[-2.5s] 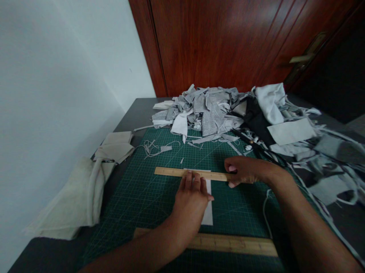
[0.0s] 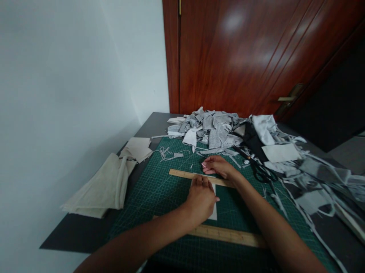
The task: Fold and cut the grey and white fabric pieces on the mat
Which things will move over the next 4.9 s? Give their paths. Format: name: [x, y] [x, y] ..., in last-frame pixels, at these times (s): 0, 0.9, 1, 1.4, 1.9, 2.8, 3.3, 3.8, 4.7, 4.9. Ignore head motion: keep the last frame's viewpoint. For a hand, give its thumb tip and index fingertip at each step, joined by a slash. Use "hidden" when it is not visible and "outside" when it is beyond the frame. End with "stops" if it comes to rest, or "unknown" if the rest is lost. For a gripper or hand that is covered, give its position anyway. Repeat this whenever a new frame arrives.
pink tailor's chalk: [205, 165] [194, 170] [194, 171] [193, 171] [196, 172] hidden hidden [196, 170] hidden hidden
right hand: [200, 165]/[204, 163] [195, 169]/[193, 172] [195, 170]/[194, 173] [195, 171]/[192, 175] [198, 173]/[197, 176] [210, 174]/[210, 177] [217, 170]/[216, 175] [199, 170]/[196, 173] [205, 173]/[203, 176] [211, 174]/[210, 176]

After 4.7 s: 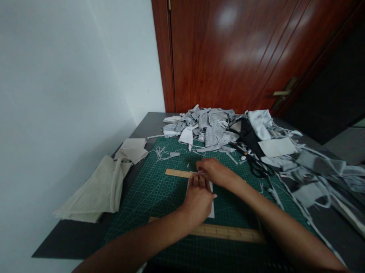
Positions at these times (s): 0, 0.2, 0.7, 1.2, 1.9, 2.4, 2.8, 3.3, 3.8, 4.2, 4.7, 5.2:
white rectangular fabric piece: [208, 200] [208, 199] [208, 199] [199, 194] [197, 185] [199, 189] [198, 179] [195, 165] [193, 160] [197, 164] [200, 178] [210, 163]
short wooden ruler: [206, 178] [206, 178] [206, 179] [206, 178] [217, 155] [219, 159] stops
black scissors: [252, 160] [252, 160] [252, 160] [252, 160] [252, 160] [249, 156] [245, 155] [240, 152] [226, 155] [226, 147] [216, 156] [231, 149]
left hand: [215, 195]/[207, 179] [215, 195]/[206, 180] [215, 195]/[206, 180] [220, 200]/[211, 193] [215, 190]/[208, 184] [205, 182]/[197, 177] [202, 168]/[201, 161] [195, 153]/[191, 156] [188, 148]/[185, 150] [192, 151]/[190, 151] [202, 160]/[199, 155] [220, 184]/[223, 184]
right hand: [202, 172]/[200, 174] [208, 172]/[207, 175] [216, 166]/[212, 167] [222, 185]/[221, 180] [232, 156]/[228, 151] [256, 163]/[248, 154] unknown

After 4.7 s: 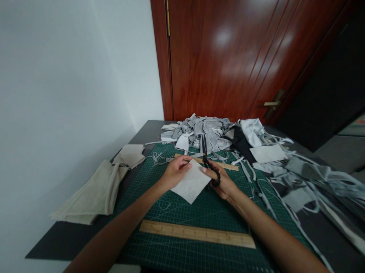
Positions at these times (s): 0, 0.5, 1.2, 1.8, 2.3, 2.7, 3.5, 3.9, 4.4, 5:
white rectangular fabric piece: [192, 181] [200, 167] [180, 157] [163, 149] stops
black scissors: [206, 161] [220, 153] [207, 156] [191, 172] stops
left hand: [194, 164]/[192, 160] [209, 186]/[215, 188] [183, 156]/[187, 151] [163, 145]/[169, 139] [164, 146]/[170, 140] [165, 146]/[169, 140] [167, 146]/[169, 139] [167, 147]/[170, 140] stops
right hand: [203, 169]/[202, 163] [212, 160]/[214, 154] [200, 172]/[205, 158] [195, 191]/[188, 174] [194, 189]/[188, 175] [194, 191]/[187, 179] [195, 190]/[188, 177] [193, 190]/[188, 177] [191, 189]/[187, 176] [189, 189]/[186, 177]

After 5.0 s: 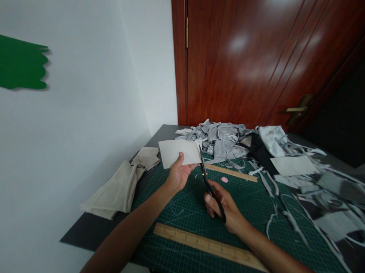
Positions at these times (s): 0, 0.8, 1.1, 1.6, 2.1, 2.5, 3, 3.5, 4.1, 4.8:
white rectangular fabric piece: [180, 153] [180, 153] [180, 153] [180, 153] [179, 153] [187, 157] [191, 160] stops
black scissors: [205, 178] [204, 178] [205, 178] [204, 179] [205, 178] [209, 178] [212, 178] stops
left hand: [183, 151]/[186, 145] [183, 151]/[186, 145] [183, 151]/[186, 145] [182, 151]/[188, 146] [182, 152]/[185, 145] [189, 156]/[191, 150] [192, 159]/[195, 153] [194, 160]/[199, 158] stops
right hand: [204, 195]/[200, 183] [203, 195]/[200, 182] [202, 196]/[201, 182] [201, 197]/[201, 182] [206, 194]/[201, 183] [209, 190]/[204, 181] [210, 188]/[207, 178] stops

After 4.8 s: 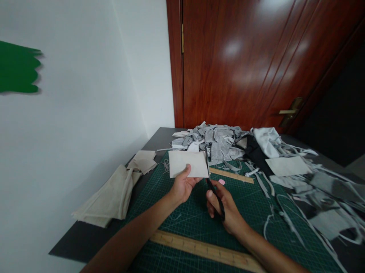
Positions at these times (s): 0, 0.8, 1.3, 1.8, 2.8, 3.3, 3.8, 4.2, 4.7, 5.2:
white rectangular fabric piece: [188, 164] [188, 163] [188, 163] [186, 162] [203, 191] [208, 169] [204, 170] [217, 190] [207, 179] [183, 159]
black scissors: [209, 180] [209, 181] [209, 181] [212, 177] [216, 168] [233, 164] [223, 165] [228, 166] [220, 172] [218, 174]
left hand: [190, 162]/[196, 161] [190, 163]/[196, 159] [189, 163]/[195, 158] [190, 162]/[194, 156] [207, 189]/[210, 186] [210, 180]/[211, 170] [197, 172]/[204, 160] [221, 224]/[219, 173] [211, 184]/[212, 177] [192, 160]/[194, 162]
right hand: [207, 190]/[204, 183] [206, 191]/[204, 184] [205, 190]/[203, 184] [211, 186]/[207, 180] [211, 186]/[215, 169] [220, 176]/[229, 165] [214, 181]/[223, 167] [219, 179]/[224, 169] [209, 186]/[216, 172] [214, 189]/[213, 174]

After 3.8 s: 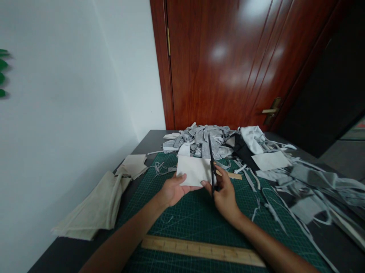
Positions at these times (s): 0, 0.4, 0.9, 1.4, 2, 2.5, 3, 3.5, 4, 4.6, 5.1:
white rectangular fabric piece: [194, 171] [207, 190] [197, 180] [173, 162] [166, 160] stops
black scissors: [212, 165] [216, 165] [209, 172] [207, 174] [192, 188] stops
left hand: [186, 174]/[193, 161] [210, 223]/[207, 173] [200, 185]/[202, 177] [180, 163]/[183, 164] [170, 160]/[168, 157] [172, 161]/[170, 158] [172, 161]/[171, 158] [172, 161]/[171, 157] [172, 160]/[169, 155] stops
right hand: [204, 181]/[212, 166] [208, 179]/[214, 169] [199, 187]/[205, 172] [203, 189]/[203, 174] [192, 211]/[189, 188] [190, 210]/[189, 190] [190, 208]/[189, 190] [189, 207]/[190, 191] stops

